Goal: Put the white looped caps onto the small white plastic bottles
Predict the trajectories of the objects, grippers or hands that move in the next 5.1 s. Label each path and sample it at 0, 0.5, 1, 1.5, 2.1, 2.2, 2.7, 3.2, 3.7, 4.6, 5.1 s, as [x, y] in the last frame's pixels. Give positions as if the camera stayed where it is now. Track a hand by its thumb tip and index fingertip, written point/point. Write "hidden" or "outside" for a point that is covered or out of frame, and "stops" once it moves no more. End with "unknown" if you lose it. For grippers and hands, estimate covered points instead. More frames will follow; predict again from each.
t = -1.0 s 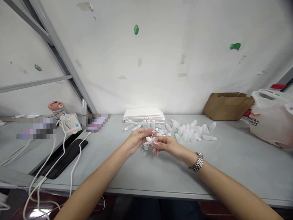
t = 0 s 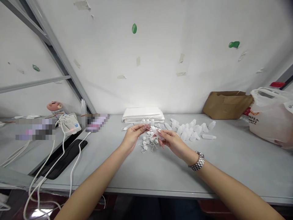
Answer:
right hand: [159, 131]/[161, 140] [158, 133]/[159, 141] [158, 133]/[157, 140] [157, 133]/[161, 142] [158, 133]/[162, 140] [157, 133]/[160, 139] [157, 137]/[158, 134] [157, 136]/[158, 133] [157, 135]/[158, 133] [158, 134]/[159, 144] [158, 132]/[157, 140]

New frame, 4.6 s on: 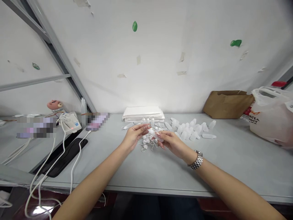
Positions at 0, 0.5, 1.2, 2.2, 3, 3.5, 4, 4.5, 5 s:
small white plastic bottle: [155, 134] [155, 132] [156, 133] [156, 135] [156, 132] [156, 133] [149, 127] [126, 124] [126, 123]
white looped cap: [151, 131] [152, 129] [151, 131] [153, 133] [153, 130] [153, 131] [144, 122] [126, 120] [127, 120]
left hand: [147, 127]/[148, 125] [146, 126]/[147, 126] [149, 129]/[147, 128] [149, 132]/[149, 131] [150, 129]/[151, 126] [149, 128]/[151, 129] [146, 124]/[148, 123] [128, 121]/[128, 120] [136, 122]/[135, 116]
right hand: [158, 133]/[159, 143] [158, 131]/[157, 139] [157, 133]/[158, 141] [157, 134]/[163, 141] [157, 132]/[158, 139] [157, 133]/[160, 141] [158, 129]/[154, 137] [157, 131]/[152, 141] [177, 127]/[175, 128]

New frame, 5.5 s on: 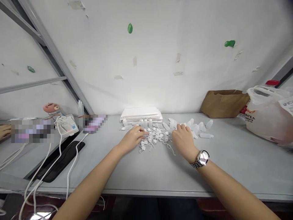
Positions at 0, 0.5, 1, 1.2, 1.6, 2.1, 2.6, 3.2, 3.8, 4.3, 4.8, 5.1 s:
small white plastic bottle: hidden [173, 130] [156, 131] [155, 131] [153, 134] [154, 134] [155, 134] [152, 136] stops
left hand: [144, 136]/[150, 134] [147, 135]/[149, 133] [148, 130]/[147, 129] [148, 131]/[147, 129] [146, 130]/[147, 129] [146, 129]/[147, 129] [147, 130]/[148, 130] [148, 131]/[149, 130] [151, 135]/[151, 130] [150, 132]/[150, 130] [148, 129]/[149, 125] [149, 131]/[152, 127]
right hand: [178, 135]/[176, 139] [175, 134]/[174, 136] [158, 135]/[157, 132] [158, 135]/[156, 131] [156, 137]/[154, 134] [156, 138]/[154, 134] [156, 137]/[155, 134] [155, 139]/[153, 136] [155, 137]/[153, 134] [152, 138]/[152, 138] [153, 136]/[150, 137] [152, 136]/[152, 141]

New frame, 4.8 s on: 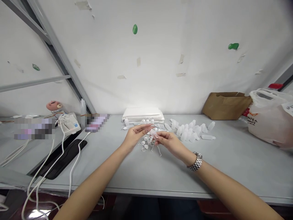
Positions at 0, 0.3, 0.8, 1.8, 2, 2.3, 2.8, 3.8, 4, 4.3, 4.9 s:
white looped cap: [151, 128] [152, 130] [141, 131] [144, 123] [146, 127] [148, 128] stops
left hand: [150, 129]/[152, 125] [152, 131]/[154, 127] [144, 131]/[142, 134] [145, 124]/[146, 124] [149, 127]/[151, 128] [150, 129]/[151, 129] [151, 131]/[153, 130] [150, 130]/[150, 128] [150, 130]/[151, 130] stops
right hand: [155, 137]/[152, 137] [155, 136]/[154, 141] [159, 132]/[154, 133] [154, 136]/[152, 138] [154, 137]/[152, 139] [155, 136]/[152, 138] [158, 132]/[158, 141] [156, 134]/[154, 137] [156, 134]/[154, 137] [159, 131]/[157, 142] [157, 134]/[156, 142]

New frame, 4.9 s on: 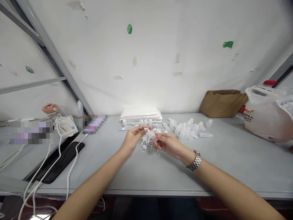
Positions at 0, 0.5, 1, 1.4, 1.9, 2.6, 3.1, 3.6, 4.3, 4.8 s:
left hand: [148, 130]/[150, 130] [147, 129]/[149, 129] [146, 128]/[148, 129] [147, 129]/[149, 129] [147, 129]/[148, 129] [140, 124]/[141, 119] [140, 124]/[141, 120] [141, 125]/[142, 122] [143, 126]/[143, 123] [144, 129]/[142, 125]
right hand: [154, 134]/[154, 142] [153, 134]/[156, 139] [150, 139]/[152, 135] [151, 136]/[151, 142] [151, 136]/[152, 137] [154, 134]/[155, 142] [156, 131]/[155, 139] [152, 136]/[155, 142] [152, 135]/[156, 142] [151, 138]/[154, 143]

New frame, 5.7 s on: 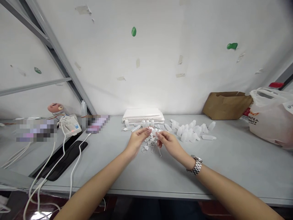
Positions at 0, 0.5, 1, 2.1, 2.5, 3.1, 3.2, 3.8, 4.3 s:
small white plastic bottle: [154, 133] [153, 134] [119, 124] [123, 124] stops
white looped cap: [152, 130] [149, 129] [119, 120] [124, 121] stops
left hand: [150, 130]/[152, 127] [151, 131]/[152, 128] [121, 121]/[119, 119] [125, 124]/[124, 121] [124, 125]/[123, 121] [134, 123]/[133, 119] [145, 131]/[144, 129] [151, 146]/[147, 140] [156, 138]/[152, 136]
right hand: [157, 133]/[158, 140] [155, 135]/[154, 142] [155, 135]/[151, 140] [154, 135]/[150, 141] [155, 136]/[151, 142] [183, 131]/[186, 133] [184, 133]/[186, 134] [180, 139]/[176, 141] [170, 135]/[171, 135]

